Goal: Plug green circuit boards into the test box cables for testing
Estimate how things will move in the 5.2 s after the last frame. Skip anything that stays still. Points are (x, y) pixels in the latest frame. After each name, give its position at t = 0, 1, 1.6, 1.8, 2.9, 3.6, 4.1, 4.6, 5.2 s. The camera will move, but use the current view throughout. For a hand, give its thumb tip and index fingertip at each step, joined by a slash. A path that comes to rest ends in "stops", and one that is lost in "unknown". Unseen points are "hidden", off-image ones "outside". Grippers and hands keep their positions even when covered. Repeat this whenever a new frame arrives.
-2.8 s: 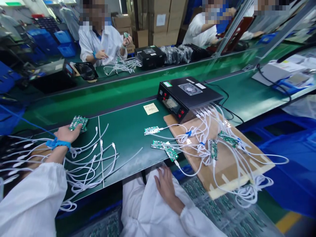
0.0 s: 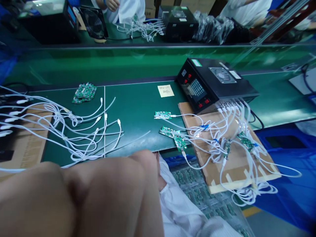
small bunch of green circuit boards: (162, 115) (162, 115) (162, 115) (162, 115) hidden hidden (157, 110) (162, 102) (167, 95)
white test cable: (190, 115) (190, 115) (190, 115) (190, 115) hidden hidden hidden hidden (185, 124)

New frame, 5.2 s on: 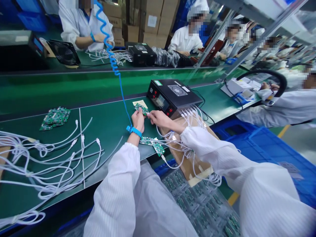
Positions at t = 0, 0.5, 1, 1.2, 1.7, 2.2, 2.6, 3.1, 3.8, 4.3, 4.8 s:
small bunch of green circuit boards: (142, 109) (142, 110) (142, 110) (141, 110) (138, 109) (143, 115) (128, 127) (141, 134) (140, 135) (140, 135) (138, 134)
green circuit board: (147, 141) (147, 141) (147, 141) (147, 141) (147, 141) (147, 141) (149, 140) (151, 138) (148, 136) stops
white test cable: (160, 132) (159, 133) (158, 132) (158, 132) (157, 132) (156, 131) (154, 121) stops
left hand: (141, 104)/(143, 112) (140, 105)/(142, 110) (140, 109)/(142, 112) (141, 108)/(142, 111) (137, 107)/(140, 108) (142, 111)/(143, 113) (132, 123)/(129, 122) (149, 137)/(144, 128) (147, 134)/(145, 131) (147, 135)/(145, 132) (144, 130)/(142, 130)
right hand: (148, 114)/(151, 121) (146, 115)/(147, 121) (146, 115)/(148, 125) (147, 116)/(148, 125) (147, 121)/(150, 131) (148, 115)/(150, 111) (142, 141)/(144, 138) (144, 131)/(147, 133) (144, 133)/(146, 133) (145, 134)/(148, 138) (151, 134)/(156, 135)

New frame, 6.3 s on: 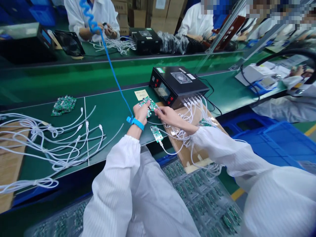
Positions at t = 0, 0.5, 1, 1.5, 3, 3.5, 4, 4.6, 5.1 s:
small bunch of green circuit boards: (148, 105) (131, 93) (179, 103) (209, 111) (215, 109) (215, 62) (205, 92) (195, 122) (202, 126)
green circuit board: (206, 123) (206, 123) (213, 123) (213, 114) (221, 113) hidden hidden hidden hidden
green circuit board: hidden hidden (197, 135) (197, 135) (197, 135) (197, 135) (197, 135) (201, 133) (205, 138)
left hand: (151, 100)/(149, 100) (133, 84)/(130, 85) (188, 94)/(187, 95) (215, 120)/(214, 109) (221, 107)/(217, 106) (225, 49)/(225, 42) unknown
right hand: (154, 109)/(156, 116) (153, 115)/(156, 119) (205, 122)/(207, 123) (211, 114)/(210, 118) (224, 119)/(219, 127) (228, 120)/(221, 127) (223, 113)/(228, 102) (203, 125)/(204, 129) (210, 128)/(212, 132)

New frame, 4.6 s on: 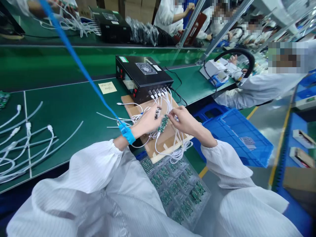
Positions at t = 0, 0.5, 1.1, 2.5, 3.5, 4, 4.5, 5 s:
small bunch of green circuit boards: (158, 113) (164, 117) (167, 120) (159, 112) (116, 110) (105, 134) (106, 128) (113, 126)
green circuit board: (123, 127) (123, 127) (123, 127) (123, 127) (123, 127) (125, 124) (127, 121) (121, 125)
green circuit board: (163, 123) (164, 128) (169, 126) (162, 121) hidden hidden hidden hidden
left hand: (162, 116)/(162, 109) (168, 121)/(168, 116) (166, 123)/(170, 123) (165, 111)/(162, 106) (122, 106)/(121, 102) (109, 133)/(112, 124) (114, 125)/(114, 122) (120, 121)/(120, 119)
right hand: (166, 116)/(168, 119) (169, 118)/(172, 121) (171, 120)/(170, 129) (163, 129)/(160, 134) (157, 127)/(164, 122) (119, 123)/(120, 121) (120, 118)/(120, 119) (121, 117)/(120, 122)

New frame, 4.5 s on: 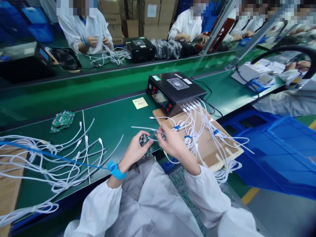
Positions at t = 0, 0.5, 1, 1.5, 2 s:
small bunch of green circuit boards: (144, 142) (151, 140) (152, 142) (154, 140) (146, 137)
green circuit board: (162, 136) (156, 139) (158, 141) (159, 141) hidden
white test cable: (174, 162) (172, 161) (174, 159) (170, 153) (169, 150)
left hand: (152, 141)/(151, 137) (157, 136)/(156, 134) (155, 134)/(153, 134) (158, 133)/(157, 136) (154, 132)/(149, 134)
right hand: (158, 133)/(157, 134) (158, 132)/(157, 137) (167, 153)/(167, 153) (163, 147)/(162, 153) (161, 148)/(161, 144)

